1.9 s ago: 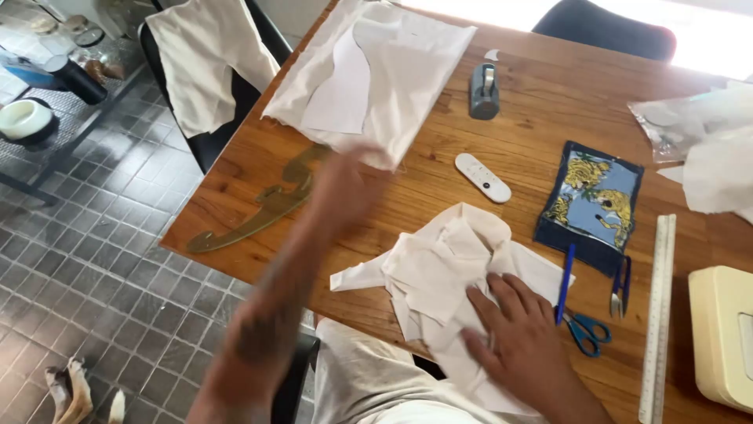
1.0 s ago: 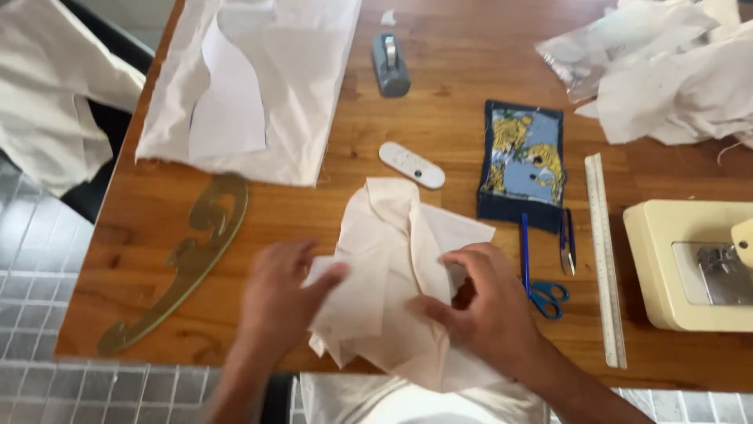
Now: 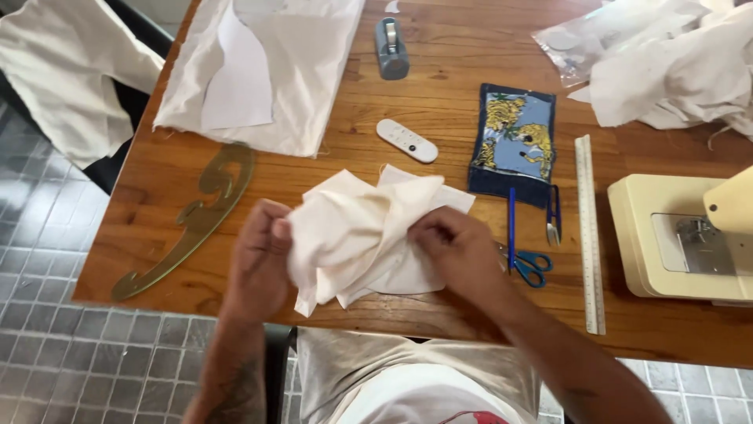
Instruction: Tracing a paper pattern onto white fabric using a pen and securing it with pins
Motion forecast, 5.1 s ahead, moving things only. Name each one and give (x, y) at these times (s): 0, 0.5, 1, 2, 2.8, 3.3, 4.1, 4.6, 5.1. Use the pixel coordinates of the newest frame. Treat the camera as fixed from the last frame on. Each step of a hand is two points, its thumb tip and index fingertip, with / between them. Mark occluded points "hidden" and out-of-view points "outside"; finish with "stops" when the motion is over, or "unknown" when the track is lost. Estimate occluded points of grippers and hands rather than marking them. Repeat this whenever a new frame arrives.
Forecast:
white sewn garment piece with pointed sleeves: (359, 236) (351, 231) (368, 80) (360, 236) (365, 231) (384, 217) (373, 220) stops
small white remote control: (407, 140) (407, 140) (404, 139) (397, 136) (416, 90) stops
left hand: (277, 219)/(294, 226) (219, 181)/(243, 185) (139, 13)/(136, 49) (310, 234)/(281, 221) (309, 416)/(335, 408) (358, 264)/(347, 220) (307, 233)/(279, 240) (355, 201)/(353, 169) (387, 162)/(364, 119)
right hand: (413, 229)/(412, 229) (447, 219)/(448, 217) (519, 13)/(539, 27) (397, 157)/(408, 130) (412, 156)/(428, 160) (443, 230)/(431, 205) (434, 290)/(457, 297) (421, 212)/(427, 194) (382, 204)/(415, 154)

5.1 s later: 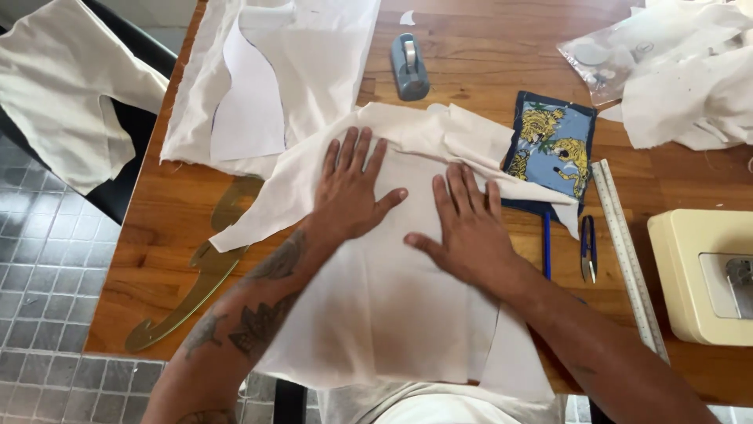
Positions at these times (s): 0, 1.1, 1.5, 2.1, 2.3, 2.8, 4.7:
white sewn garment piece with pointed sleeves: (394, 253) (392, 220) (394, 235) stops
curved white paper pattern: (249, 104) (249, 104) (249, 104) (343, 25) (484, 20) (481, 44) (492, 64)
rectangular white fabric piece: (312, 77) (303, 65) (299, 58) (257, 77) (273, 72) (272, 74) (247, 68)
left hand: (410, 192)/(383, 142) (234, 126)/(198, 121) (235, 122)/(216, 118) (190, 125)/(156, 127) (189, 125)/(174, 127) (168, 119)/(163, 125) outside
right hand: (406, 236)/(438, 180) (422, 126)/(451, 101) (314, 112)/(314, 102) outside (524, 2)/outside (481, 57)/(484, 35) (282, 65)/(316, 77)

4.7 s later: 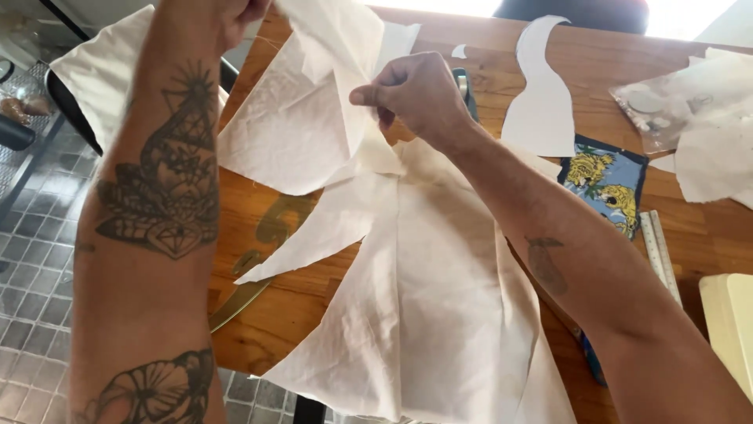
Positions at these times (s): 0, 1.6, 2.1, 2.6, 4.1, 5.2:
white sewn garment piece with pointed sleeves: (429, 294) (360, 234) (318, 382) outside (442, 373) (455, 302)
rectangular white fabric piece: (318, 100) (659, 207) (526, 328) (474, 360) (622, 395) (622, 395)
left hand: outside (311, 110)/(305, 102) unknown
right hand: (346, 96)/(377, 110) (421, 161)/(429, 123) (421, 331)/(403, 310) outside/(439, 405) (540, 350)/(575, 306) (530, 174)/(559, 173)

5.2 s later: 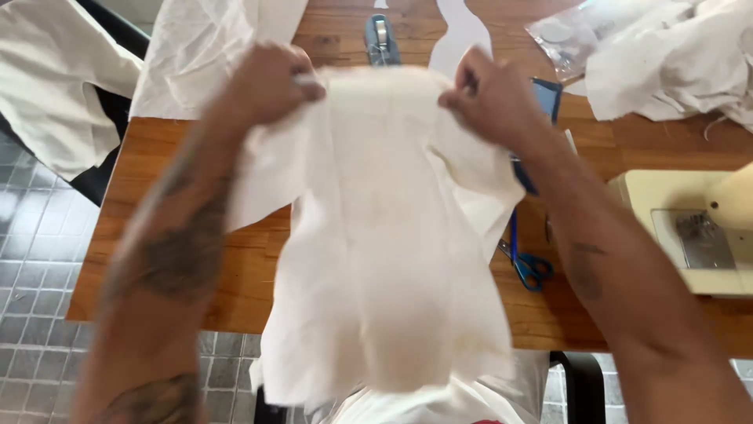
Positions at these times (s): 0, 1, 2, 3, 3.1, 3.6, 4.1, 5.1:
white sewn garment piece with pointed sleeves: (382, 230) (382, 215) (384, 225) (390, 236) (390, 249) (387, 245) (386, 246) (379, 247)
small white remote control: (427, 93) (427, 93) (427, 93) (427, 93) (413, 92) (420, 84) (400, 100) (377, 172)
left hand: (321, 91)/(310, 86) (317, 352)/(309, 294) (227, 333)/(224, 324) (399, 206)/(371, 144) (399, 212)/(372, 148) (394, 217)/(370, 154) (384, 200)/(369, 150) (381, 199)/(364, 159)
right hand: (439, 100)/(463, 95) (510, 218)/(520, 229) (535, 330)/(546, 326) (417, 130)/(427, 123) (423, 110)/(432, 88) (426, 96)/(433, 77) (402, 113)/(411, 96) (364, 157)/(353, 163)

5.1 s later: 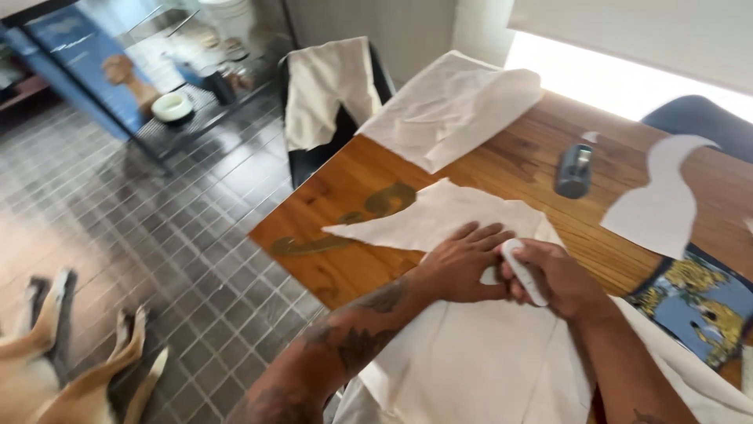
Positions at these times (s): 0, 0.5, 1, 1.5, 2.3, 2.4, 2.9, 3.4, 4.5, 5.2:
white sewn garment piece with pointed sleeves: (482, 336) (484, 341) (484, 332) (484, 323) (511, 322) (515, 315) (514, 321) (513, 298) (523, 327) (517, 346)
small white remote control: (526, 271) (532, 269) (533, 271) (532, 269) (576, 244) (612, 246) (599, 257) (628, 234) outside (722, 364)
left hand: (509, 296)/(510, 254) (512, 295)/(516, 246) (509, 283)/(515, 248) (507, 278)/(517, 245) (498, 266)/(492, 218) (494, 262)/(488, 216) (520, 236)/(528, 203) (517, 206)/(510, 194) (449, 349)/(460, 300) (465, 315)/(461, 287)
right hand: (512, 253)/(498, 252) (521, 244)/(509, 248) (519, 245)/(509, 250) (521, 243)/(506, 249) (543, 250)/(558, 262) (572, 250)/(598, 256) (591, 273)/(592, 266) (617, 245)/(627, 241) outside/(541, 395) (696, 368)/(711, 334)

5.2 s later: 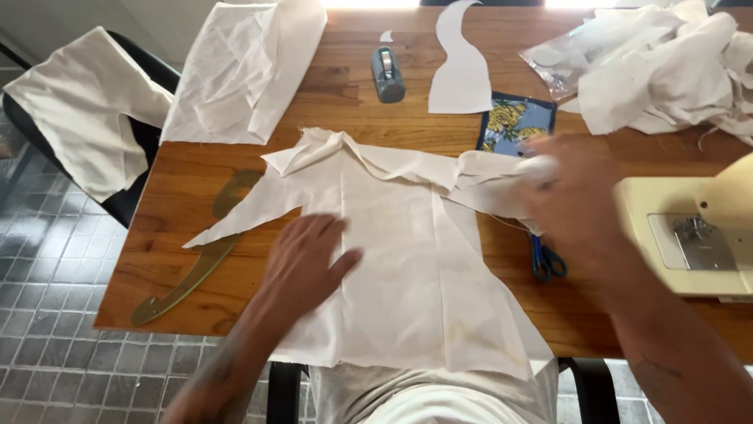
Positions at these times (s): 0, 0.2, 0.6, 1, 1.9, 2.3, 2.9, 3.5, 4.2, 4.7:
white sewn garment piece with pointed sleeves: (388, 259) (389, 263) (390, 240) (382, 241) (387, 232) (378, 219) stops
small white remote control: (538, 172) (410, 228) (477, 121) (494, 184) (529, 264) (444, 228) (407, 221) (411, 222) (522, 90) (665, 162)
left hand: (361, 253)/(346, 231) (373, 196)/(368, 187) (375, 181)/(345, 131) (350, 175)/(324, 135) (314, 249)/(294, 208) (303, 245)/(279, 211) (300, 244)/(278, 212) (302, 244)/(279, 211) (301, 257)/(279, 221) (303, 262)/(275, 221)
right hand: (528, 185)/(523, 154) (412, 243)/(396, 224) (462, 135)/(467, 117) (491, 203)/(480, 184) (519, 279)/(493, 254) (418, 206)/(416, 217) (393, 201)/(370, 207) (393, 206)/(376, 214) (522, 105)/(536, 85) (595, 164)/(624, 146)

